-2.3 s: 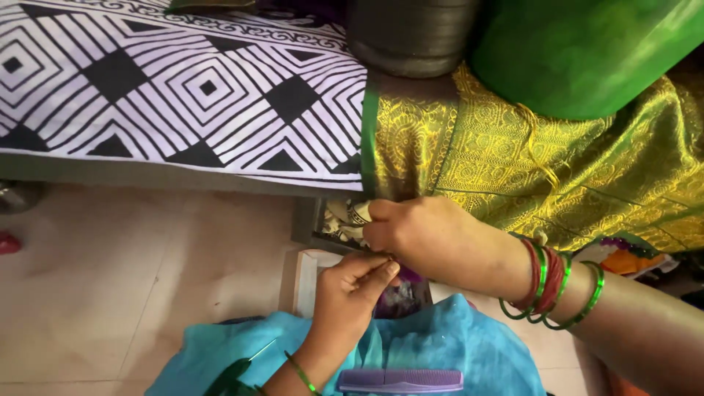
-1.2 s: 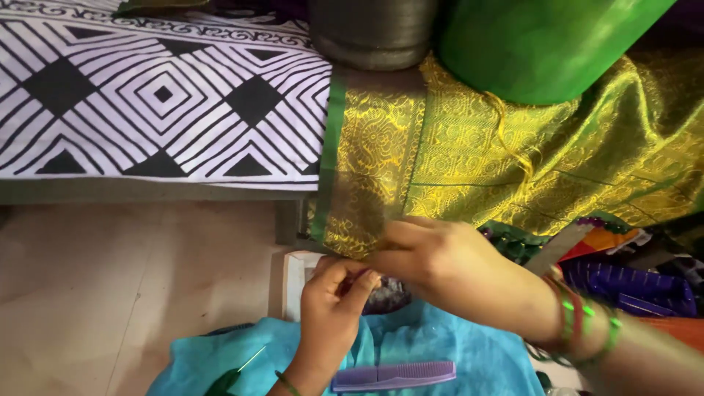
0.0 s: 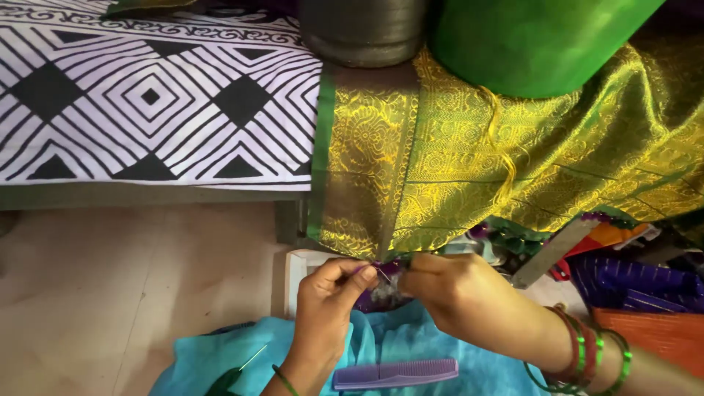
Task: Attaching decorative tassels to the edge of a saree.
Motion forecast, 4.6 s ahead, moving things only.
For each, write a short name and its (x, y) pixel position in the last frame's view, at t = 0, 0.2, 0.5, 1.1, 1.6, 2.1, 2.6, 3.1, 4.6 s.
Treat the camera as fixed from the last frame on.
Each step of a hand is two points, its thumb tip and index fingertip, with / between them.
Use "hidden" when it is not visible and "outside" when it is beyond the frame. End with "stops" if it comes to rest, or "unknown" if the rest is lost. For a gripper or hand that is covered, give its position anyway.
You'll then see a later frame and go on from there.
green and gold saree: (479, 165) (479, 168) (479, 163) (477, 165) (473, 162) stops
purple silk thread bundle: (374, 271) (374, 270) (374, 268) (375, 266) (376, 278) (370, 274) (370, 272) (370, 262) (391, 266)
left hand: (369, 273)/(370, 269) (368, 277)/(366, 272) (357, 269)/(357, 262) (378, 271)/(375, 266) (362, 263)/(358, 267) (344, 254)/(336, 260) (353, 256)/(351, 246) (372, 278)/(368, 277) (372, 288)/(373, 280)
right hand: (427, 295)/(405, 288) (398, 285)/(373, 271) (360, 256)/(357, 250) (392, 262)/(388, 262) (384, 261)/(382, 265) (379, 262)/(379, 267) (380, 264)/(380, 261) (378, 262)/(385, 260) (399, 254)/(394, 247)

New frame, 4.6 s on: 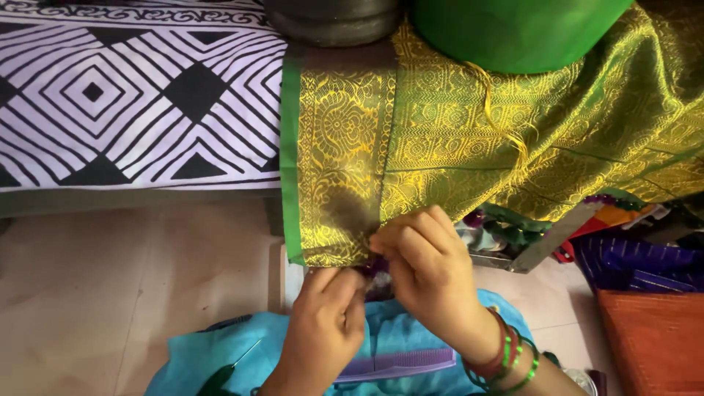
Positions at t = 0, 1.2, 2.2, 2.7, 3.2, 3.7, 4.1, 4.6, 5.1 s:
green and gold saree: (462, 145) (456, 144) (462, 146) (452, 146) (449, 140) (451, 140) (464, 159) (464, 159) (478, 170)
purple silk thread bundle: (376, 266) (356, 269) (364, 283) (363, 278) (361, 272) (352, 253) (352, 263) (338, 239) (354, 245)
black-handled scissors: hidden hidden hidden hidden hidden hidden outside (436, 376) (457, 333)
left hand: (360, 288)/(361, 279) (346, 250)/(340, 256) (358, 264)/(354, 267) (359, 273)/(354, 276) (342, 250)/(340, 256) (353, 285)/(351, 281) (340, 270)/(339, 261) (326, 246)/(326, 250) (335, 256)/(333, 263)
right hand: (386, 252)/(379, 246) (396, 271)/(373, 263) (375, 258)/(371, 230) (381, 267)/(378, 256) (395, 260)/(397, 258) (374, 297)/(368, 294) outside/(444, 389) unknown

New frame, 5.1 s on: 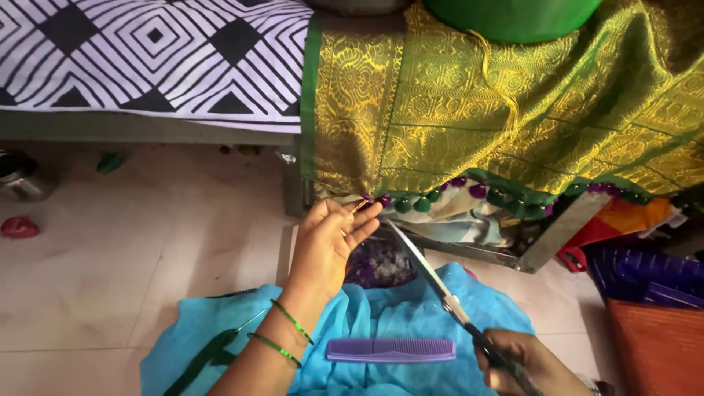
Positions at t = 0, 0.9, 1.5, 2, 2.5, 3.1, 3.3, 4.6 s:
purple silk thread bundle: (364, 206) (367, 222) (367, 234) (365, 235) (364, 234) (363, 233) (362, 230) (377, 230)
black-handled scissors: (453, 306) (482, 290) (441, 283) (440, 284) (441, 284) (441, 285) (437, 290) (454, 240)
left hand: (346, 214)/(344, 219) (367, 197)/(354, 214) (367, 218)/(378, 211) (366, 217)/(377, 213) (365, 217)/(374, 212) (364, 216)/(373, 213) (362, 216)/(370, 213) (376, 222)/(385, 228)
right hand: (484, 376)/(486, 368) (500, 352)/(508, 339) (483, 340)/(481, 343) (485, 340)/(482, 343) (492, 340)/(486, 346) (477, 351)/(481, 342) (474, 355)/(479, 348) (476, 295)/(500, 260)

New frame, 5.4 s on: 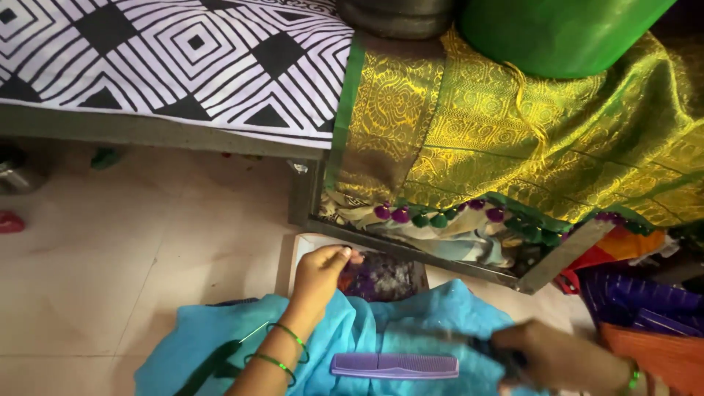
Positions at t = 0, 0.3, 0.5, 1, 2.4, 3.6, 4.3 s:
green and gold saree: (495, 141) (495, 141) (495, 141) (487, 148) (489, 148) (455, 136) (447, 140)
purple silk thread bundle: (354, 260) (351, 265) (363, 269) hidden (399, 310) (380, 278) (358, 271)
left hand: (349, 253)/(356, 256) (344, 246)/(356, 248) (350, 248)/(363, 251) (373, 228)/(370, 238) (369, 231)/(368, 224) (364, 251)/(369, 248) (365, 235)/(372, 238)

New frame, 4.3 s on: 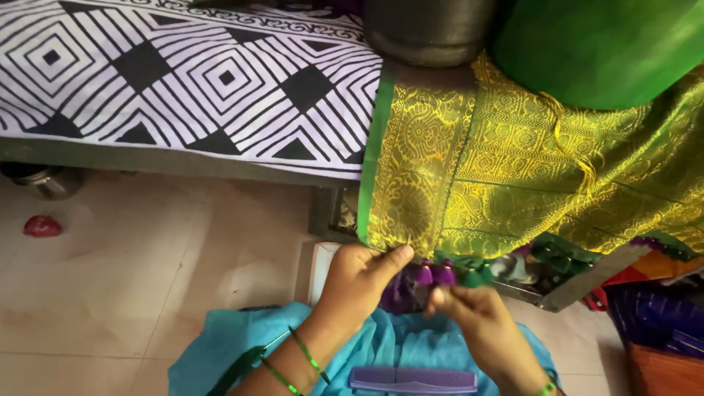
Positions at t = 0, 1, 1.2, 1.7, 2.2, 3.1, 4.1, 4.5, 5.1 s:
green and gold saree: (528, 171) (539, 187) (541, 183) (540, 184) (541, 182) (545, 191) (529, 184) (536, 187) (543, 190)
purple silk thread bundle: (396, 288) (353, 300) (353, 297) (354, 297) (384, 299) (401, 294) (420, 278) (433, 282) (400, 286)
black-handled scissors: hidden (522, 381) (497, 350) (504, 346) hidden hidden hidden hidden hidden
left hand: (407, 253)/(413, 256) (422, 282)/(422, 243) (423, 280)/(422, 238) (421, 276)/(421, 245) (393, 244)/(405, 269) (403, 266)/(408, 287) (407, 265)/(421, 279) (407, 284)/(410, 282) (396, 282)/(410, 287)
right hand: (439, 301)/(432, 305) outside outside outside/(550, 395) unknown

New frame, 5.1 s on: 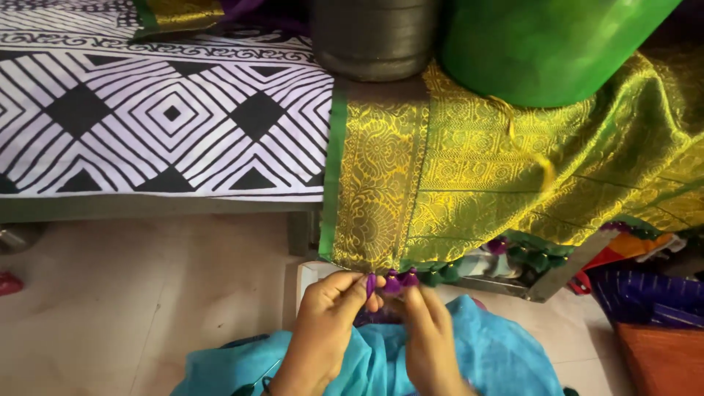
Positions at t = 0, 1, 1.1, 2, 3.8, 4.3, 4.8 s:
green and gold saree: (489, 176) (496, 177) (497, 178) (488, 172) (474, 157) (465, 175) (448, 210)
purple silk thread bundle: (372, 286) (378, 304) (377, 302) (368, 310) (373, 265) (377, 265) (385, 266)
left hand: (367, 283)/(382, 285) (373, 278)/(369, 270) (372, 275)/(371, 267) (375, 266)/(377, 279) (375, 242)/(378, 248) (382, 238)/(386, 244) (389, 244)/(396, 250)
right hand: (410, 295)/(388, 295) (384, 264)/(375, 263) (390, 274)/(382, 280) (381, 275)/(364, 293) (443, 312)/(445, 314) unknown

